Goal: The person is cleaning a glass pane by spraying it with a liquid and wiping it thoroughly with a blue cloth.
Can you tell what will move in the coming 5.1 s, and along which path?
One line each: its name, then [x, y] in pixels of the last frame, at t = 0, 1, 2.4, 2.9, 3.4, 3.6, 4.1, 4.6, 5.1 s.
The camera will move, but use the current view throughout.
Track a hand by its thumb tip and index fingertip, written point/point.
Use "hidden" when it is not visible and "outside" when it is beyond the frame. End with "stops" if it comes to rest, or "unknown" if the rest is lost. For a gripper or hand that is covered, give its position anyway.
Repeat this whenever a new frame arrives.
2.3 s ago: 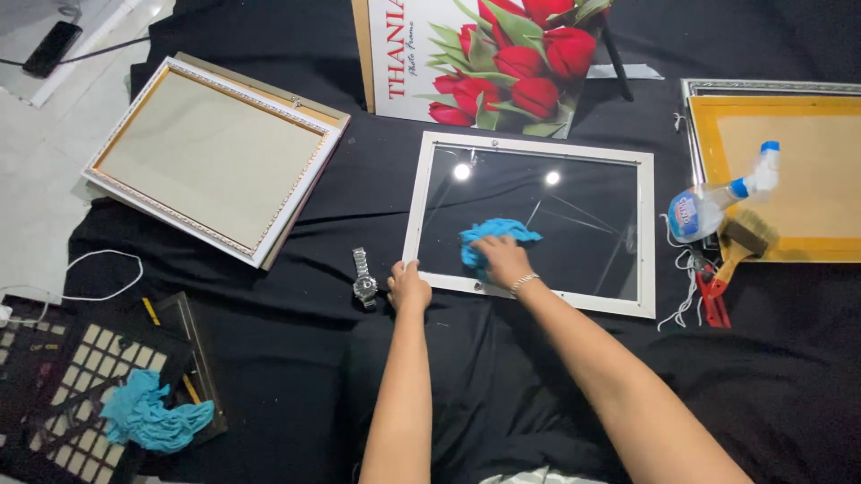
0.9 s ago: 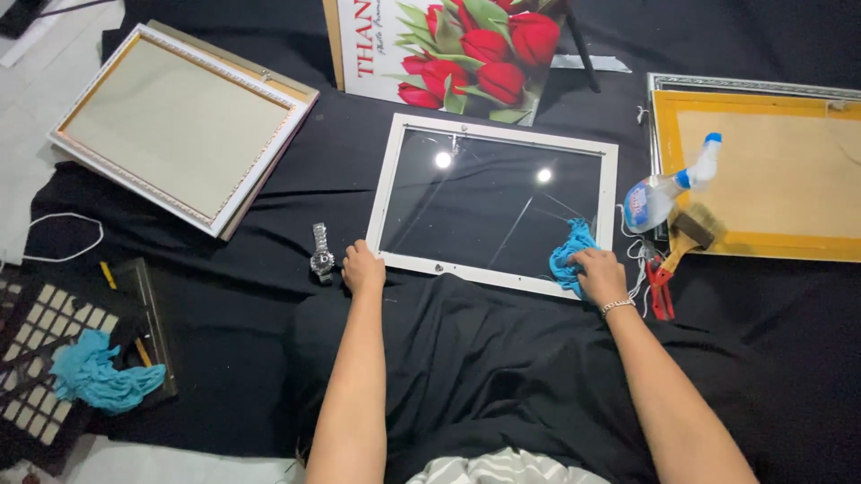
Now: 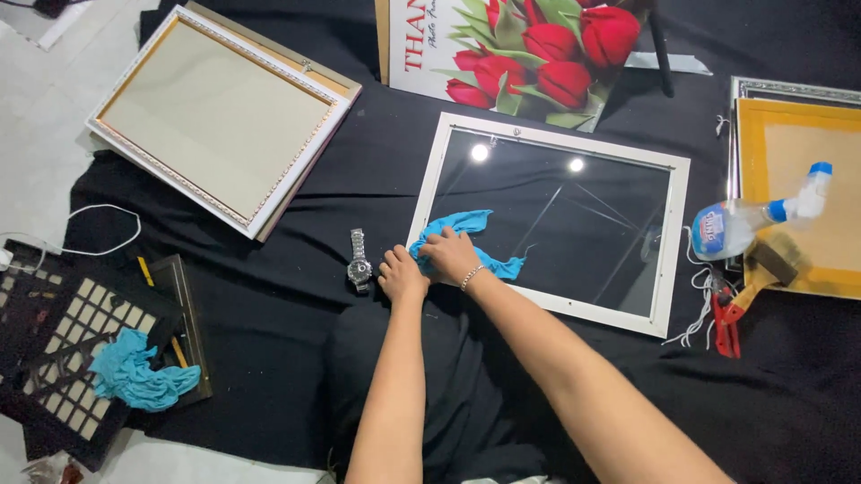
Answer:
blue wiping cloth: [460, 242] [463, 235] [521, 251] [475, 228] [648, 252] [647, 252] [613, 231] [452, 195] [596, 214]
left hand: [427, 278]/[401, 255] [437, 278]/[400, 253] [438, 278]/[400, 254] [441, 281]/[403, 233] [442, 272]/[406, 239] [431, 253]/[403, 241] [424, 244]/[408, 222] [415, 238]/[408, 218] [414, 240]/[407, 220]
right hand: [433, 257]/[426, 255] [450, 250]/[444, 250] [483, 254]/[480, 240] [468, 242]/[458, 234] [642, 257]/[648, 237] [636, 260]/[645, 240] [587, 241]/[603, 224] [443, 210]/[437, 195] [593, 228]/[591, 210]

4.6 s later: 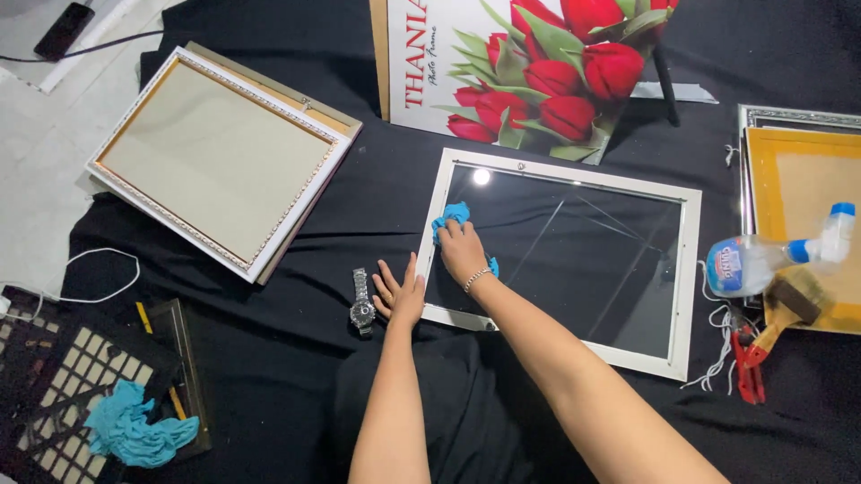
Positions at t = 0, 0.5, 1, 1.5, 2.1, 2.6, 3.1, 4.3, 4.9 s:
blue wiping cloth: [456, 230] [607, 250] [588, 238] [480, 211] [650, 244] [550, 227] [476, 181] [643, 225] [616, 211]
right hand: [447, 244]/[440, 231] [604, 264]/[602, 245] [561, 246]/[562, 229] [461, 216]/[457, 204] [654, 243]/[659, 228] [526, 234]/[527, 215] [463, 181]/[457, 178] [639, 230]/[639, 213] [598, 215]/[606, 201]

